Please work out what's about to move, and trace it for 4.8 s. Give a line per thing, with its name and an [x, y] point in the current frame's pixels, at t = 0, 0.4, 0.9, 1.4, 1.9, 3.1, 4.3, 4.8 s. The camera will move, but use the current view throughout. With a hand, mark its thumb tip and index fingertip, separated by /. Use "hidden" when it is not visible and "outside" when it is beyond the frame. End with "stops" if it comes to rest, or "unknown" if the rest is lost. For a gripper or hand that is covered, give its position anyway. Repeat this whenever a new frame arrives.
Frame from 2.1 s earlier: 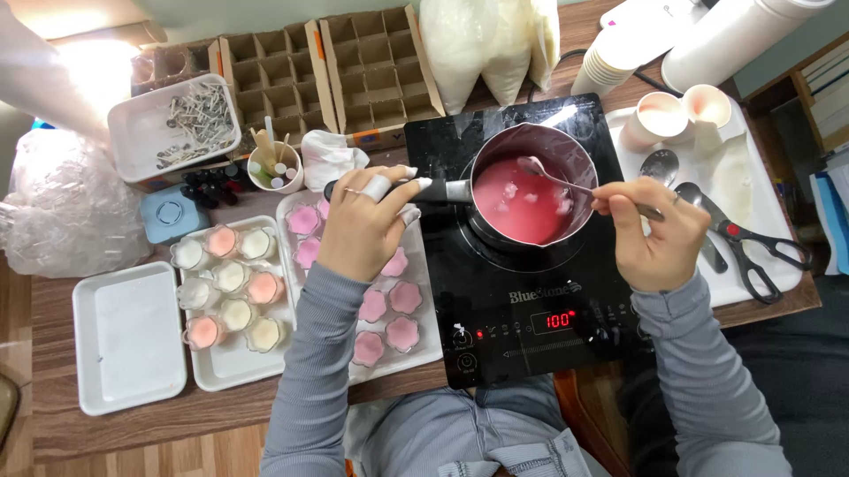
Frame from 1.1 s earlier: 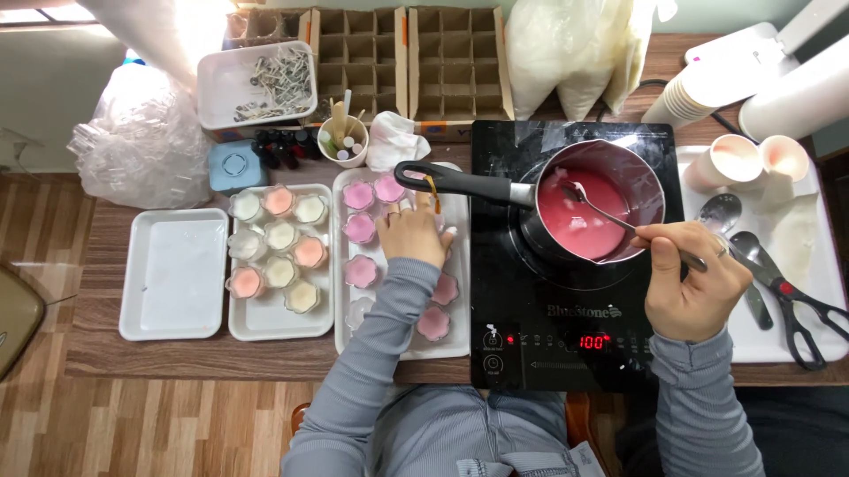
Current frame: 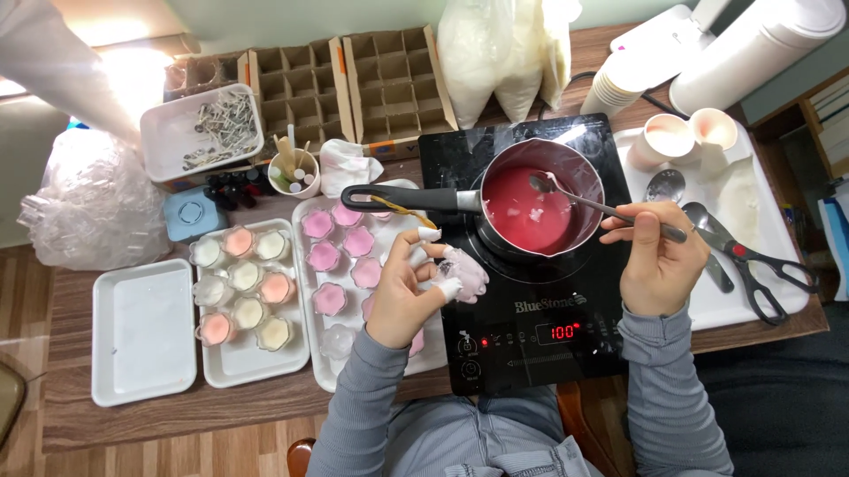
long metal spoon: [608, 209] [611, 211] [622, 196] [616, 244] [575, 264] [625, 247] [630, 245] [612, 266]
flower-shaped clear cup with pale pink wax: [462, 274] [481, 255] [491, 208] [491, 203] [518, 196] [519, 206] [513, 229] [523, 196]
left hand: [454, 288]/[436, 235] [478, 260]/[481, 220] [500, 241]/[485, 181] [509, 228]/[486, 172] [537, 211]/[511, 169] [537, 214]/[524, 180] [533, 263]/[533, 225] [532, 200]/[522, 169]
right hand: [645, 207]/[624, 209] [647, 210]/[625, 209] [680, 207]/[657, 204] [698, 283]/[678, 257] [599, 303]/[597, 288] [666, 250]/[638, 240] [672, 243]/[641, 242] [633, 291]/[632, 278]

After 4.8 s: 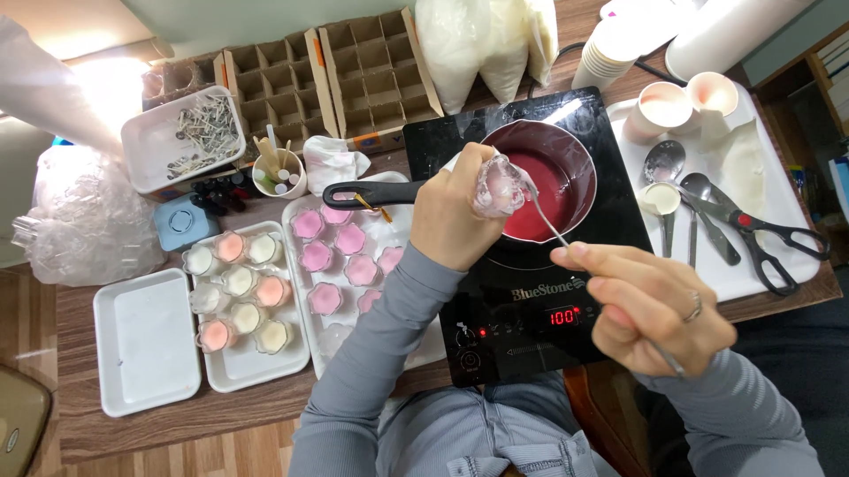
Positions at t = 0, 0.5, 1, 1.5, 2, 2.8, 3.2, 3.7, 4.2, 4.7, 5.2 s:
long metal spoon: [584, 262] [570, 268] [609, 230] [608, 211] [598, 270] [597, 214] [608, 191] [589, 240] [584, 275] [557, 272] [577, 274]
flower-shaped clear cup with pale pink wax: [499, 187] [496, 185] [485, 198] [486, 206] [495, 191] [486, 191] [490, 195] [497, 179] [490, 190] [494, 182] [484, 194]
left hand: [509, 191]/[494, 160] [502, 182]/[487, 153] [502, 198]/[485, 166] [508, 210]/[493, 176] [500, 188]/[483, 162] [495, 182]/[473, 159] [507, 195]/[484, 165] [523, 203]/[486, 154] [516, 207]/[500, 165] [516, 183]/[493, 153] [516, 209]/[499, 176]
right hand: [605, 289]/[605, 273] [576, 276]/[579, 255] [629, 226]/[603, 211] [635, 202]/[606, 204] [606, 271]/[612, 252] [615, 190]/[591, 198] [628, 169]/[602, 181] [599, 249]/[593, 236] [591, 289]/[591, 271] [558, 275]/[557, 258] [566, 290]/[564, 267]

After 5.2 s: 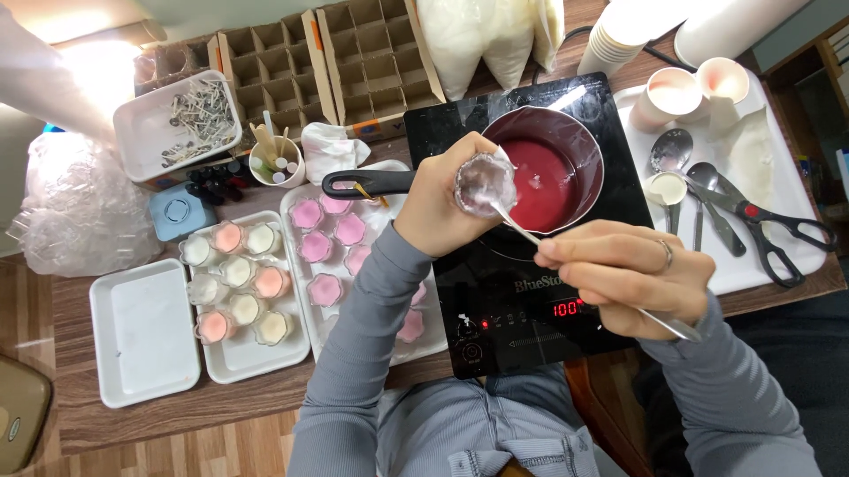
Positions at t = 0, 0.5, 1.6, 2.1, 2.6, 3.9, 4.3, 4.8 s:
long metal spoon: [580, 269] [592, 260] [571, 281] [577, 274] [598, 217] [575, 299] [571, 283] [593, 262]
flower-shaped clear cup with pale pink wax: [484, 186] [495, 181] [486, 197] [493, 187] [484, 187] [488, 217] [487, 212] [503, 178]
left hand: [518, 201]/[500, 167] [516, 210]/[506, 149] [515, 220]/[502, 180] [519, 194]/[499, 161] [512, 197]/[490, 161] [511, 242]/[493, 206] [514, 227]/[494, 193] [518, 212]/[500, 149]
right hand: [568, 286]/[566, 262] [595, 267]/[587, 248] [551, 302]/[563, 282] [576, 275]/[578, 255] [618, 207]/[591, 201] [556, 313]/[561, 298] [556, 297]/[556, 275] [584, 253]/[578, 241]

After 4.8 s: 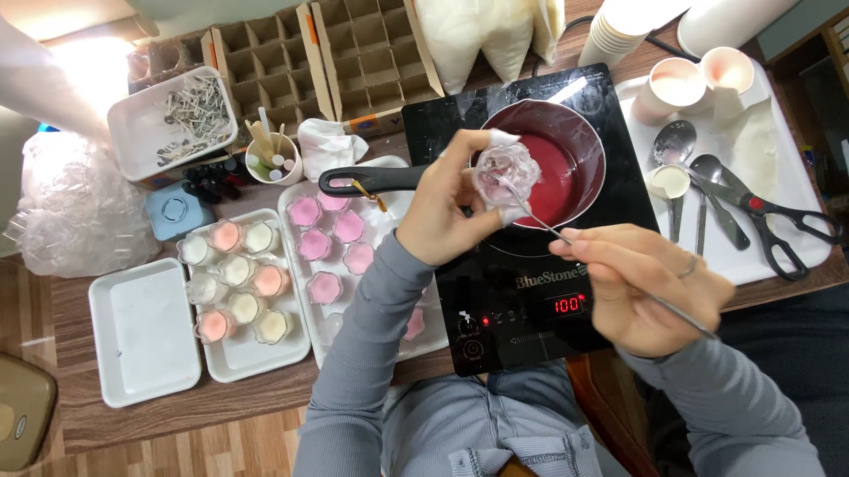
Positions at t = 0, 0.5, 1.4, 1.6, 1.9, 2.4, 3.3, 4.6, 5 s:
long metal spoon: [597, 261] [577, 252] [570, 258] [583, 249] [579, 262] [574, 272] [590, 268] [588, 258] [586, 206]
flower-shaped clear cup with pale pink wax: [504, 174] [493, 175] [484, 184] [487, 190] [486, 193] [480, 202] [487, 206] [489, 209] [500, 156]
left hand: [519, 208]/[501, 145] [533, 199]/[509, 141] [517, 197]/[496, 167] [513, 206]/[501, 174] [506, 213]/[500, 175] [503, 233]/[501, 193] [496, 243]/[499, 209] [502, 230]/[500, 199] [504, 163]/[509, 125]
right hand: [587, 251]/[582, 239] [574, 247]/[572, 233] [558, 257]/[560, 241] [569, 248]/[566, 231] [554, 267]/[556, 249] [563, 280]/[559, 261] [569, 284]/[576, 262] [566, 278]/[565, 252] [566, 216]/[562, 196]

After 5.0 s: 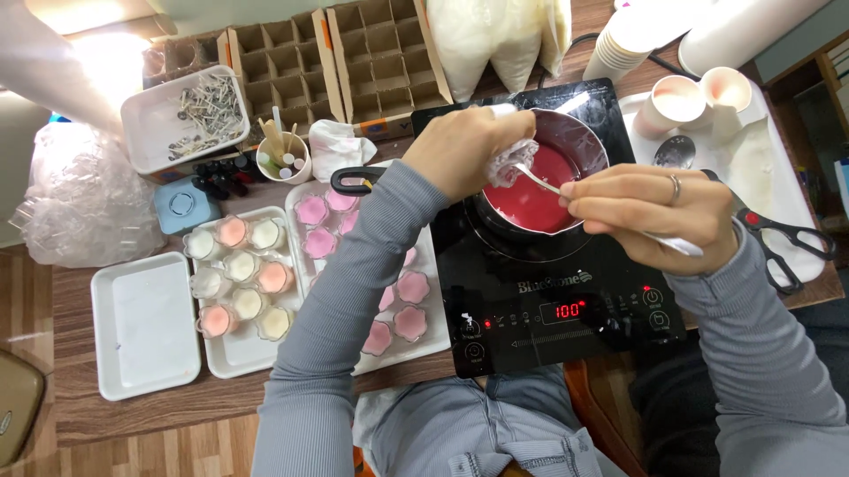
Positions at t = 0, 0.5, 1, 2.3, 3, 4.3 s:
long metal spoon: [597, 209] [612, 196] [614, 198] [602, 189] [656, 216] [615, 198]
flower-shaped clear cup with pale pink wax: [511, 162] [530, 146] [508, 129] [483, 165] [514, 154] [512, 157]
left hand: [514, 168]/[521, 132] [546, 124]/[534, 111] [499, 133]/[510, 87] [509, 193]/[485, 145] [506, 157]/[519, 120] [513, 155]/[518, 126]
right hand: [577, 219]/[574, 199] [596, 207]/[595, 194] [605, 199]/[603, 193] [616, 183]/[602, 182] [691, 219]/[663, 219] [652, 191]/[620, 196]

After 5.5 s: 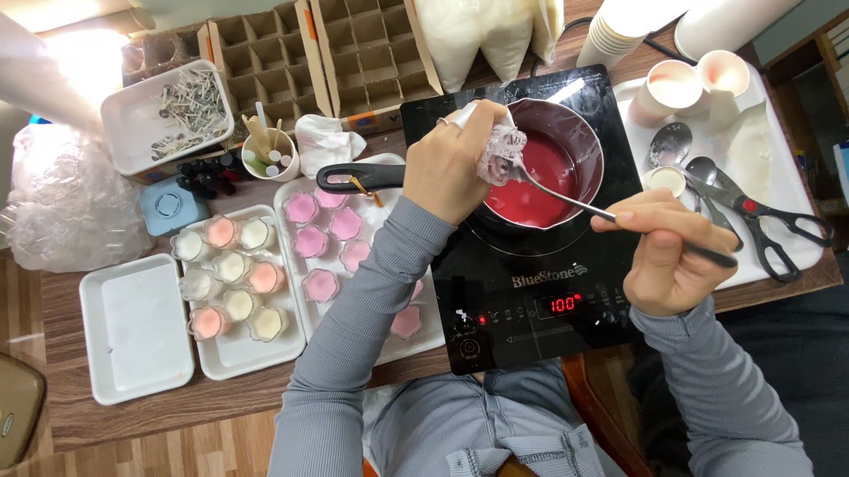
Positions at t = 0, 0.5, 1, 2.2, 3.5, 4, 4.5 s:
long metal spoon: [613, 217] [595, 233] [606, 237] [575, 216] [592, 164] [607, 155] [658, 179]
flower-shaped clear cup with pale pink wax: [500, 155] [499, 173] [494, 185] [522, 154] [457, 163] [482, 172] [492, 163]
left hand: [505, 152]/[500, 116] [506, 185]/[505, 147] [483, 199]/[498, 171] [492, 153]/[506, 131] [473, 202]/[464, 141] [495, 194]/[473, 147] [476, 187]/[490, 126]
right hand: [660, 231]/[632, 211] [609, 260]/[599, 235] [625, 267]/[610, 241] [563, 243]/[573, 226] [604, 146]/[595, 156] [625, 134]/[611, 147] [698, 182]/[676, 178]

